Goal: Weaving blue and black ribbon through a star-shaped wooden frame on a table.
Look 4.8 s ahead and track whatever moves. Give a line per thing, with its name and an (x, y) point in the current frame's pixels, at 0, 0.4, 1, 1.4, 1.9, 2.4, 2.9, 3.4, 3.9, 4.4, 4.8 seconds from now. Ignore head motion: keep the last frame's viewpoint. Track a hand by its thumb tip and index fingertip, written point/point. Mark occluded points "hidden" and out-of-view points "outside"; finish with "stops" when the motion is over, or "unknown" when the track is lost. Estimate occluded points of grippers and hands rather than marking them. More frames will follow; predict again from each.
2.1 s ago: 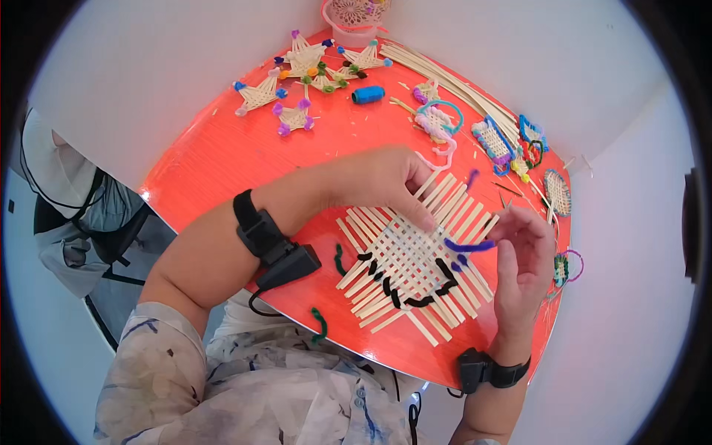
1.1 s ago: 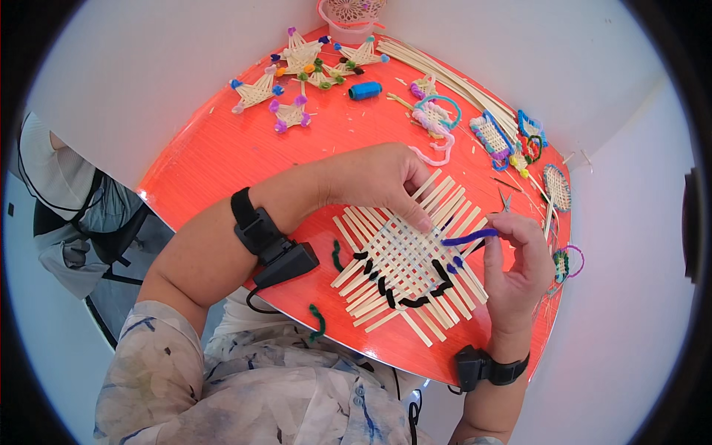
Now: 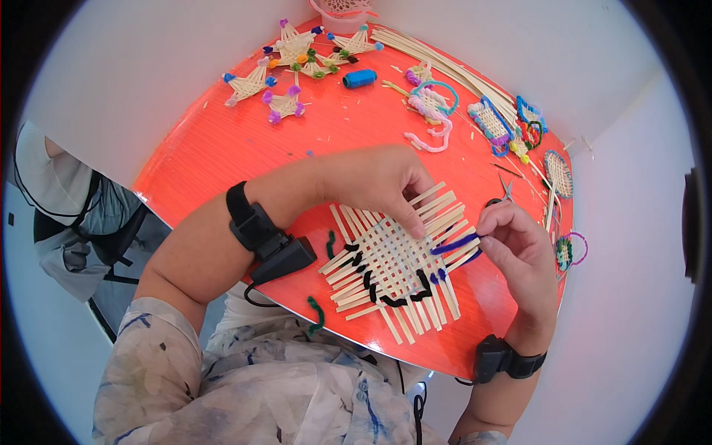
woven wooden strip frame: (394, 257) (396, 251) (398, 248) (400, 251) (403, 244) (405, 240) (400, 244) (398, 248) (399, 251) (393, 265) (389, 273)
dark blue pipe cleaner: (461, 241) (466, 234) (469, 231) (470, 233) (471, 225) (470, 221) (470, 229) (468, 234) (470, 236) (469, 256) (463, 272)
left hand: (418, 241)/(423, 229) (424, 235)/(425, 223) (425, 226)/(425, 217) (428, 233)/(427, 224) (426, 225)/(429, 215) (425, 221)/(424, 212) (425, 225)/(426, 215) (426, 232)/(427, 222) (423, 230)/(420, 219) (424, 246)/(420, 232) (419, 257)/(421, 246)
right hand: (483, 244)/(483, 232) (489, 238)/(492, 221) (497, 227)/(497, 214) (500, 231)/(497, 212) (489, 232)/(504, 207) (491, 224)/(494, 211) (498, 226)/(505, 215) (486, 239)/(489, 218) (500, 229)/(501, 216) (500, 259)/(498, 240) (495, 279)/(490, 253)

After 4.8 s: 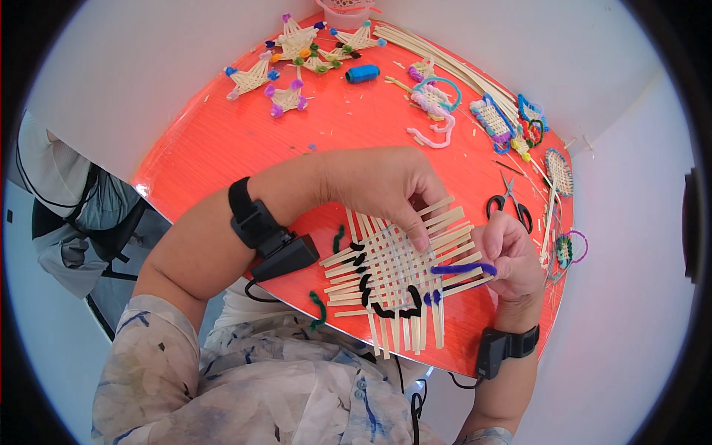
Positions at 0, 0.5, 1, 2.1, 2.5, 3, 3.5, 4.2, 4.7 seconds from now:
woven wooden strip frame: (393, 268) (391, 268) (409, 246) (415, 238) (420, 227) (416, 223) (413, 221) (407, 250) hidden
dark blue pipe cleaner: (467, 267) (462, 272) (475, 237) (476, 222) (471, 208) (470, 210) (484, 222) (454, 241) (452, 238)
left hand: (424, 252)/(425, 241) (418, 258)/(418, 243) (431, 230)/(435, 219) (432, 219)/(433, 209) (438, 207)/(434, 199) (435, 203)/(429, 194) (429, 202)/(426, 191) (427, 224)/(431, 215) unknown
right hand: (499, 274)/(494, 248) (491, 279)/(487, 257) (493, 221)/(487, 213) (498, 218)/(455, 215) (473, 216)/(471, 213) (497, 204)/(499, 201) (513, 208)/(524, 176) (462, 238)/(442, 223) (463, 243)/(443, 219)

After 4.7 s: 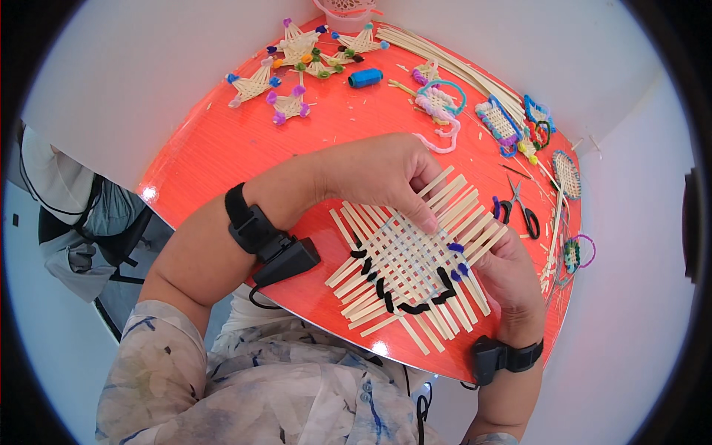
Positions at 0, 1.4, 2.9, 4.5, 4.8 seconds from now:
woven wooden strip frame: hidden (404, 247) (418, 236) (423, 232) (416, 228)
dark blue pipe cleaner: (457, 247) (451, 239) (461, 224) (466, 222) (493, 170)
right hand: (468, 252)/(448, 226) (456, 242)/(447, 217) (464, 221)/(458, 213) (475, 218)/(469, 209) (482, 229)/(477, 216)

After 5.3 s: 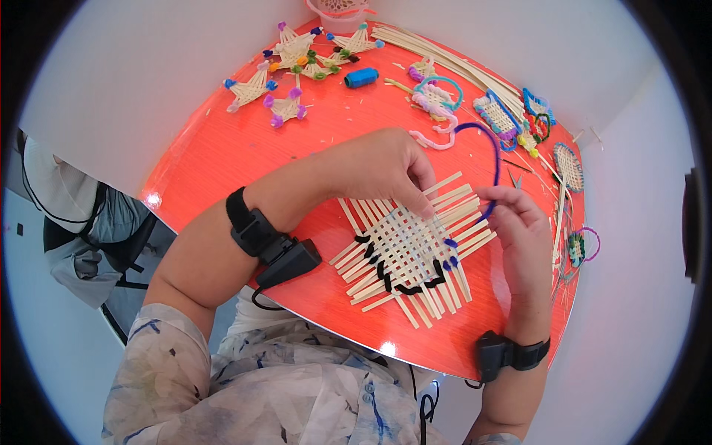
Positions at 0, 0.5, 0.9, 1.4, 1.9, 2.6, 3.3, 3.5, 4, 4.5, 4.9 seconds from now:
woven wooden strip frame: (408, 244) (399, 260) (401, 252) (401, 254) (397, 241) (412, 213) (414, 225) (416, 230) (417, 224) (427, 238) (427, 246)
dark blue pipe cleaner: (496, 159) (522, 197) (527, 206) (484, 258) (473, 238) (480, 194) (475, 199) (479, 204) (462, 230) (480, 232) (479, 245)
left hand: (428, 213)/(426, 206) (423, 237)/(422, 228) (422, 227)/(418, 219) (419, 227)/(415, 219) (416, 212)/(411, 205) (424, 179)/(418, 172) (430, 193)/(425, 185) (433, 198)/(428, 189) (432, 192)/(428, 186) (442, 203)/(444, 196) (445, 210)/(447, 205)
right hand: (498, 206)/(493, 190) (518, 200)/(512, 189) (519, 204)/(512, 192) (475, 240)/(468, 226) (459, 302)/(449, 285) (470, 234)/(472, 224) (458, 226)/(463, 219) (457, 225)/(464, 224) (462, 232)/(478, 205) (475, 227)/(466, 218) (473, 226)/(465, 209)

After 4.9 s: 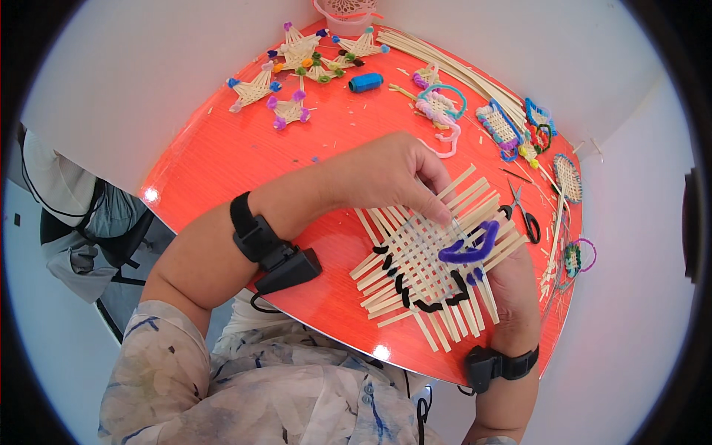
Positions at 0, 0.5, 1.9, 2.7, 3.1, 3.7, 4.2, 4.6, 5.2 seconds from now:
woven wooden strip frame: (426, 254) (424, 306) (412, 270) (406, 246) (403, 250) (393, 268) stops
dark blue pipe cleaner: (477, 254) (481, 294) (458, 272) (452, 242) (499, 218) (505, 229) (488, 219) (490, 234) (479, 246)
left hand: (446, 219)/(447, 214) (452, 269)/(456, 261) (434, 240)/(437, 231) (426, 217)/(425, 210) (424, 222)/(421, 214) (420, 244)/(417, 235) (418, 247)/(418, 237) (417, 248)/(415, 236) (415, 244)/(413, 230)
right hand: (472, 235)/(465, 218) (503, 212)/(504, 215) (459, 260)/(447, 251) (476, 238)/(474, 230) (514, 220)/(516, 209) (542, 204)/(529, 193) (493, 228)/(485, 218) (503, 215)/(492, 218) (488, 228)/(490, 219)

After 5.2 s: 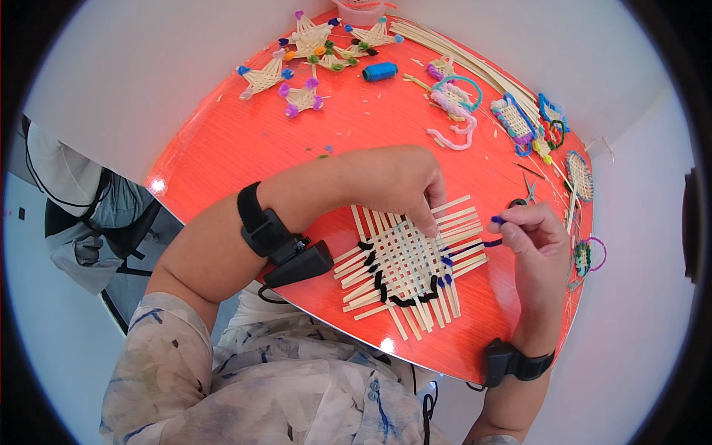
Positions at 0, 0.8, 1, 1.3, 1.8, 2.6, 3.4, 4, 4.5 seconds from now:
dark blue pipe cleaner: (495, 241) (490, 229) (496, 212) (512, 219) (502, 214) (453, 245) (438, 250) (441, 287) (441, 249)
right hand: (505, 223)/(507, 214) (501, 221)/(505, 213) (521, 217)/(525, 208) (551, 213)/(555, 203) (545, 216)/(547, 206) (462, 250)/(468, 242) (448, 249)/(451, 244) (446, 250)/(450, 248) (453, 253)/(458, 252)

